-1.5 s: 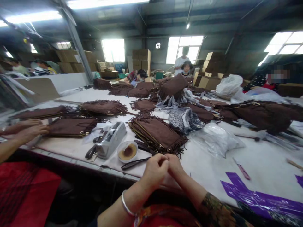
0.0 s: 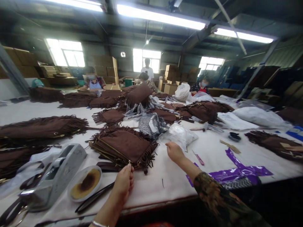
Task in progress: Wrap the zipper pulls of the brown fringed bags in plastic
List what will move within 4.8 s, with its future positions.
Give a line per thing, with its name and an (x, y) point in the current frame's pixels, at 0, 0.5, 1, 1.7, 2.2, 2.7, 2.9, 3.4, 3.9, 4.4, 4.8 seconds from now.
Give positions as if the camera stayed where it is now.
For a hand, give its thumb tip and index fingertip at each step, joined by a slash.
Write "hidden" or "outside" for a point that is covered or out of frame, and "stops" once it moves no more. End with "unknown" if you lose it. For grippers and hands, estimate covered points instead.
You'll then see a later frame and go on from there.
small clear plastic sleeve: hidden hidden (170, 136) (139, 166) (142, 167) (135, 174) (136, 182) (139, 181) (141, 193) (139, 198) (140, 196)
left hand: (131, 162)/(132, 170) (132, 164)/(133, 171) (133, 165)/(133, 169) (136, 175)/(133, 176) (137, 175)/(134, 175) (137, 176)/(137, 173) (136, 177)/(135, 175) (129, 169)/(133, 174) (138, 171)/(134, 178) (137, 172)/(131, 181) (135, 172)/(133, 180)
right hand: (169, 147)/(166, 146) (176, 142)/(173, 140) (170, 141)/(169, 143) (141, 163)/(140, 162) (145, 161)/(144, 164) (135, 172)/(141, 177) (134, 171)/(138, 175) (140, 174)/(147, 180) (140, 182)/(146, 188) (138, 186)/(143, 191) (137, 181)/(142, 185)

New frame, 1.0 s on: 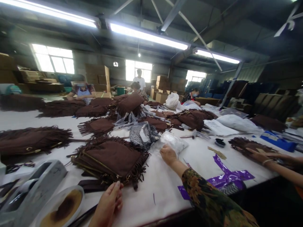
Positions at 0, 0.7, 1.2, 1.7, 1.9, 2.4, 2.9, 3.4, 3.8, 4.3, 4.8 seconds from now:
brown fringed bag: (115, 157) (114, 160) (114, 160) (112, 162) (110, 161) (112, 162) (113, 162) (114, 162) (113, 162) (113, 163) (115, 161)
small clear plastic sleeve: (161, 146) (128, 182) (131, 183) (123, 193) (125, 203) (128, 201) (130, 216) (127, 222) (128, 219) (126, 220) (119, 211)
left hand: (121, 182)/(122, 187) (125, 194)/(121, 195) (126, 193)/(123, 193) (126, 195)/(125, 191) (124, 196)/(123, 193) (117, 187)/(121, 192) (127, 189)/(122, 198) (126, 189)/(119, 201) (123, 190)/(121, 201) (116, 206)/(122, 201) (109, 197)/(115, 195)
right hand: (161, 151)/(161, 153) (131, 178)/(130, 177) (135, 176)/(134, 179) (123, 190)/(130, 195) (122, 190)/(127, 193) (129, 192)/(136, 198) (129, 202)/(136, 209) (127, 207)/(132, 213) (126, 201)/(131, 206) (125, 199)/(130, 204) (121, 200)/(123, 200)

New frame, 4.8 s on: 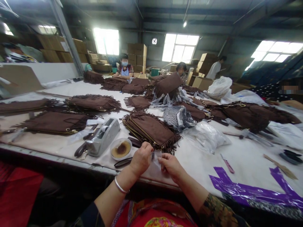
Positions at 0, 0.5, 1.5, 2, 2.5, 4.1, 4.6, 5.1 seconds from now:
small clear plastic sleeve: (156, 164) (152, 154) (152, 154) (154, 150) (153, 147) stops
left hand: (150, 152)/(153, 153) (150, 143)/(153, 145) (149, 145)/(152, 147) (152, 142)/(151, 145) (154, 147)/(154, 149) (151, 141)/(154, 150) (154, 143)/(153, 151) (154, 147)/(154, 152)
right hand: (158, 158)/(158, 159) (153, 151)/(155, 156) (155, 153)/(155, 152) (156, 149)/(157, 152) (158, 147)/(157, 146) (156, 145)/(156, 148) (156, 147)/(154, 146) (153, 145)/(151, 145)

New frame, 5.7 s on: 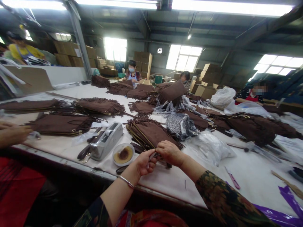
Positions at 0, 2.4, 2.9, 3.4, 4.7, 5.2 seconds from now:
right hand: (157, 156)/(158, 155) (87, 146)/(90, 148) (83, 163)/(83, 162) (142, 160)/(146, 166) (156, 158)/(159, 162) (159, 160)/(159, 166)

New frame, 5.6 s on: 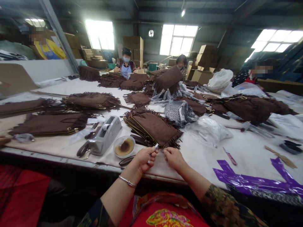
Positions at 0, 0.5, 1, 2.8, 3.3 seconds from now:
brown fringed bag: (155, 127) (157, 127) (157, 127) (159, 125) (159, 121)
small clear plastic sleeve: (154, 151) (154, 150) (154, 150) (156, 147) (158, 141)
left hand: (156, 148)/(157, 152) (155, 148)/(156, 151) (156, 148)/(157, 152) (162, 136)/(160, 141) (164, 126)/(162, 130)
right hand: (162, 151)/(161, 155) (159, 150)/(158, 152) (155, 149)/(158, 152) (168, 146)/(165, 143) (172, 142)/(172, 142)

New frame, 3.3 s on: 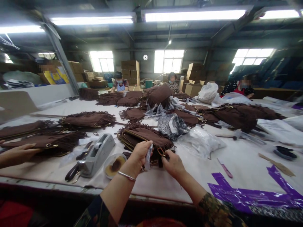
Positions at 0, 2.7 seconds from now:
small clear plastic sleeve: (148, 157) (146, 165)
left hand: (153, 141)/(151, 146) (158, 179)/(156, 185)
right hand: (164, 158)/(163, 157) (179, 134)/(179, 136)

